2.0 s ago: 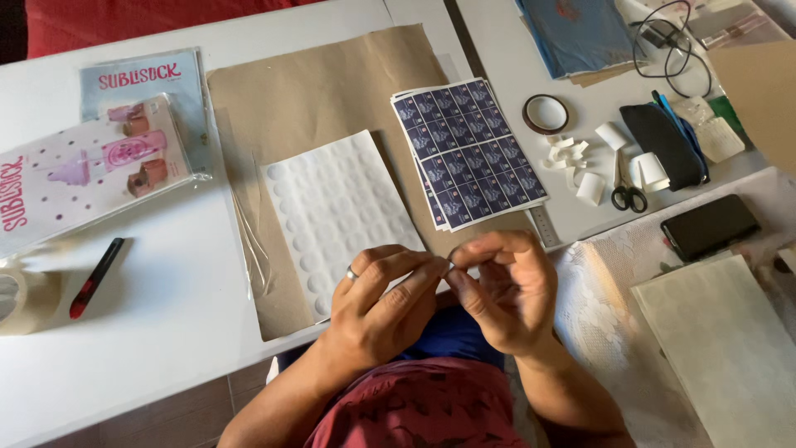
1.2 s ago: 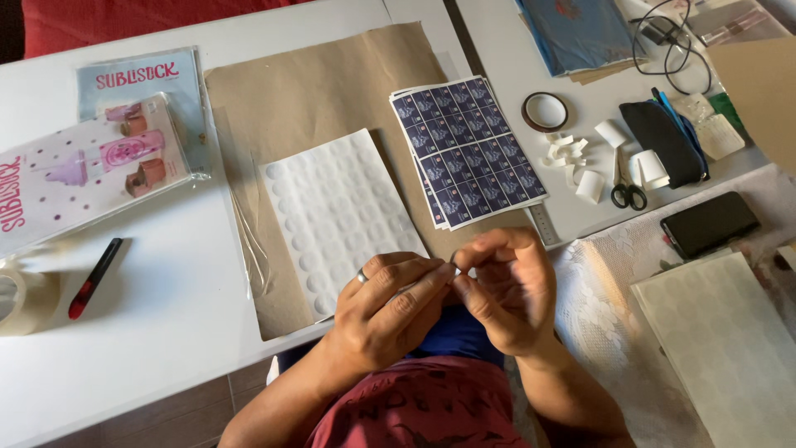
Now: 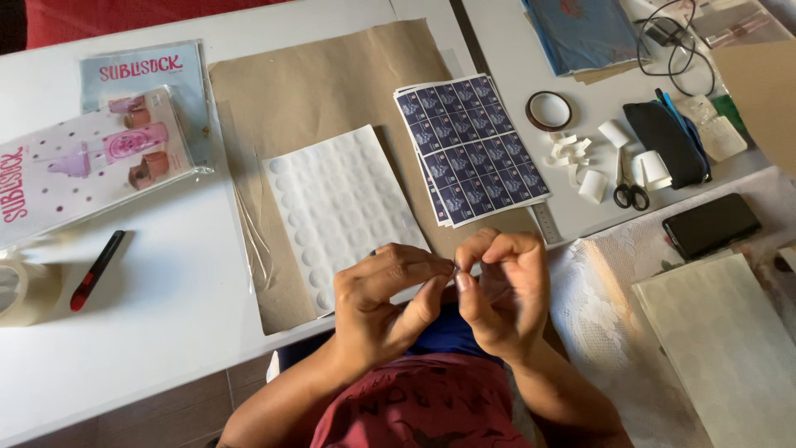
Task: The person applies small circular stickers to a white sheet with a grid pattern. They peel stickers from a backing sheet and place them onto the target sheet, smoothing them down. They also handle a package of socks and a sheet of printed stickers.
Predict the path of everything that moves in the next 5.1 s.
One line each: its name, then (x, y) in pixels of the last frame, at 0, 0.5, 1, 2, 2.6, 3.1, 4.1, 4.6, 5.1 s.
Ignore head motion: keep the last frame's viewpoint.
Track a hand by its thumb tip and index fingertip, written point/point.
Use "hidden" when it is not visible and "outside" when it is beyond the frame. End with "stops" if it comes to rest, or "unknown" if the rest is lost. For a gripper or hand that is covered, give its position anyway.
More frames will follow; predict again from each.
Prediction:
small white sticker piece: (455, 270) (443, 269) (438, 265) (424, 240) (421, 212) (394, 217) (340, 274) (328, 274) (319, 275)
left hand: (442, 279)/(450, 276) (427, 256)/(434, 265) (421, 248)/(429, 252) (413, 269)/(395, 245) outside (203, 279)/(201, 265) (312, 310)/(298, 298) (318, 306)/(307, 292) (314, 301)/(306, 289)
right hand: (463, 276)/(493, 263) (448, 274)/(468, 261) (454, 271)/(458, 252) (436, 266)/(432, 239) (430, 220)/(431, 204) (397, 228)/(403, 207) (356, 307)/(343, 277) (348, 303)/(329, 276) (335, 316)/(319, 275)

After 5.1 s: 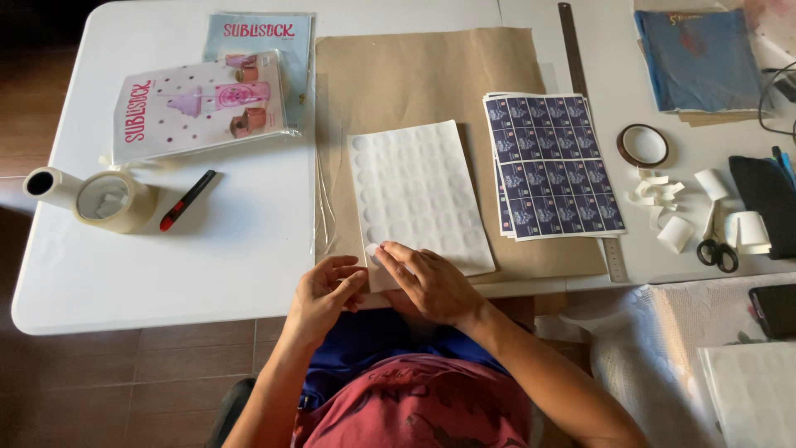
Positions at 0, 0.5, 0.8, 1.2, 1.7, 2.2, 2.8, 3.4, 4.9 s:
small white sticker piece: (377, 250) (381, 245) (392, 242) (440, 235) (467, 234) (458, 234) (459, 238) (467, 236) hidden
left hand: (365, 274)/(358, 262) (359, 257)/(355, 250) (374, 209)/(380, 219) (400, 210)/(404, 202) (422, 244)/(421, 217) (431, 241)/(435, 220) (438, 239)/(438, 217) (435, 242)/(434, 222) (435, 229)/(422, 228)
right hand: (382, 292)/(377, 250) (385, 283)/(386, 244) (399, 274)/(399, 240) (438, 262)/(448, 237) (470, 282)/(473, 233) (449, 278)/(456, 242) (455, 268)/(462, 238) (455, 271)/(464, 241) (498, 231)/(484, 226)

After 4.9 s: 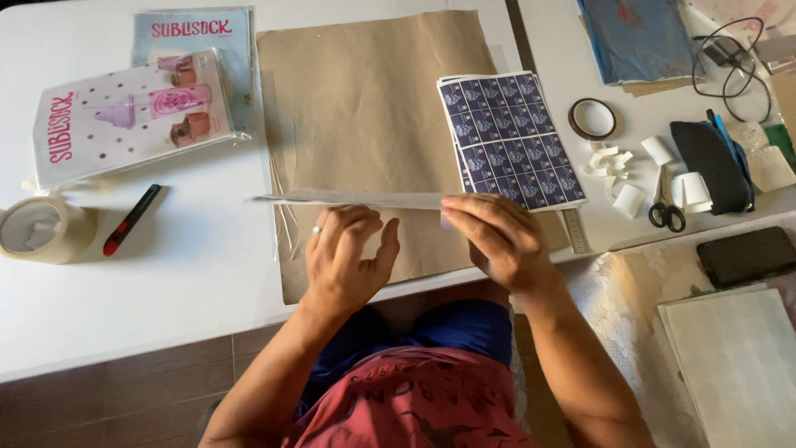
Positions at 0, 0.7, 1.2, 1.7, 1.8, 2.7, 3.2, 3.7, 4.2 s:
white sheet with circle grid: (367, 200) (360, 239) (341, 241) (344, 227) (336, 198) (372, 197) (367, 217) (356, 218) (359, 221)
left hand: (396, 222)/(382, 223) (420, 218)/(412, 224) (404, 219)/(411, 230) (405, 198)/(408, 210) (412, 169)/(414, 180) (325, 196)/(305, 174) (330, 175)/(314, 143) (300, 167)/(303, 166) (310, 171)/(291, 162)
right hand: (456, 218)/(442, 214) (449, 219)/(451, 215) (435, 217)/(446, 217) (438, 197)/(451, 202) (447, 177)/(455, 182) (396, 279)/(388, 271) (479, 225)/(485, 220) (636, 202)/(645, 186) (601, 188)/(607, 181)

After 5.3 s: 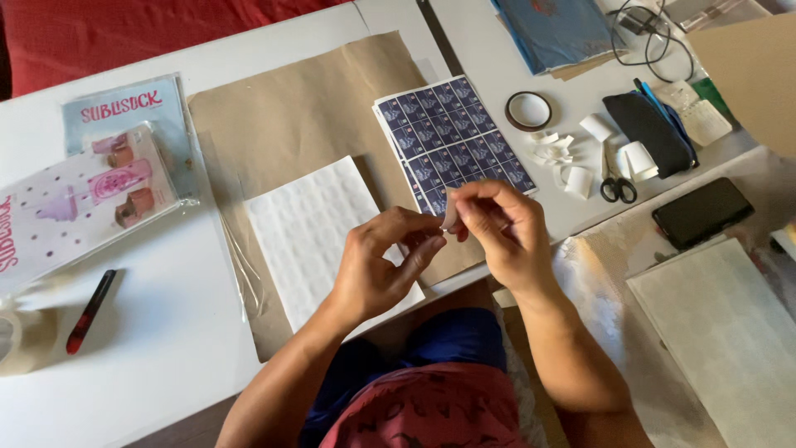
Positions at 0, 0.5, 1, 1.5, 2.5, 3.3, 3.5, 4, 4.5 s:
white sheet with circle grid: (326, 245) (326, 245) (326, 245) (326, 245) (326, 245) (328, 254) (327, 252) (345, 227) (344, 200)
small white sticker piece: (449, 217) (431, 258) (426, 261) (451, 255) (472, 231) (377, 215) (369, 212) (423, 198) (448, 195)
left hand: (443, 242)/(445, 225) (423, 261)/(430, 261) (422, 266)/(431, 268) (441, 268)/(439, 266) outside (295, 272)/(275, 249) (293, 272)/(274, 250) (300, 240)/(277, 218) (312, 225)/(310, 206)
right hand: (459, 205)/(451, 198) (443, 252)/(425, 244) (439, 269)/(422, 247) (482, 244)/(469, 240) (480, 219)/(472, 217) (370, 218)/(378, 209) (369, 206)/(370, 200) (416, 185)/(389, 185) (448, 185)/(437, 178)

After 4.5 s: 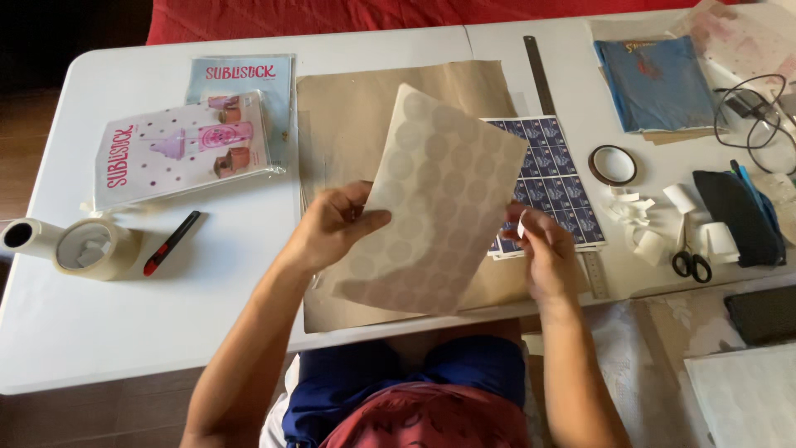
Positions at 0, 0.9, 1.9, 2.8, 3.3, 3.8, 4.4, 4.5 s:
white sheet with circle grid: (433, 205) (438, 240) (448, 245) (458, 252) (464, 249) (486, 226) (531, 246) (545, 248)
small white sticker piece: (521, 227) (478, 194) (481, 206) hidden hidden hidden hidden hidden
left hand: (394, 221)/(396, 202) (435, 202)/(447, 193) (456, 212)/(464, 208) (466, 212)/(469, 216) (468, 208)/(469, 212) (455, 199)/(452, 209) (465, 235)/(459, 237) (467, 238)/(463, 241)
right hand: (525, 217)/(513, 208) (494, 195)/(478, 191) (482, 226)/(475, 207) (481, 229)/(482, 224) (485, 212)/(483, 215) (521, 210)/(523, 182) (599, 222)/(615, 202) (591, 222)/(617, 199)

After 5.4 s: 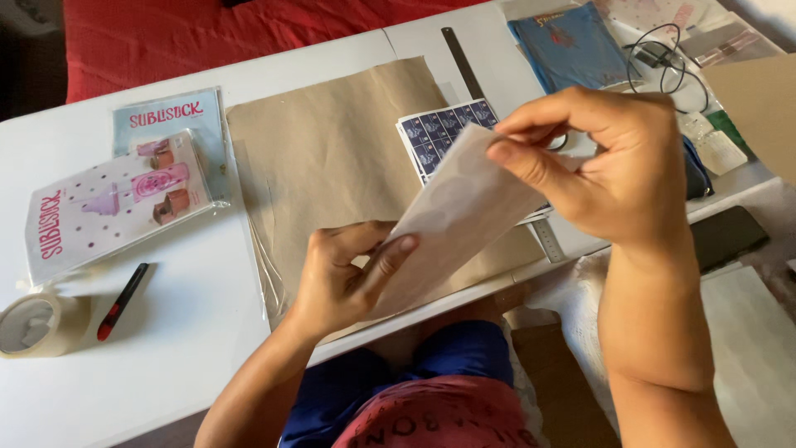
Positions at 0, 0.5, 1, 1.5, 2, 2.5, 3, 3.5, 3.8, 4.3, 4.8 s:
white sheet with circle grid: (463, 218) (474, 190) (470, 141) (573, 162) (614, 193) (572, 172) (527, 162) (484, 131) (471, 129) (444, 139) (344, 231)
left hand: (411, 243)/(412, 245) (385, 204)/(385, 224) (375, 124)/(384, 127) (490, 127)/(495, 130) (542, 125)/(544, 136) (502, 120)/(508, 122) (462, 124)/(461, 109) (412, 119)/(403, 111) (410, 110)/(403, 103) (383, 123)/(378, 116) (304, 208)/(290, 211)
right hand: (490, 144)/(504, 133) (601, 172)/(618, 135) (558, 222)/(562, 212) (644, 259)/(649, 242) (701, 277)/(707, 248) (631, 296)/(661, 248) (592, 275)/(619, 230) (569, 266)/(587, 238) (571, 285)/(591, 261) (552, 288)/(569, 266) (571, 212)/(576, 205)

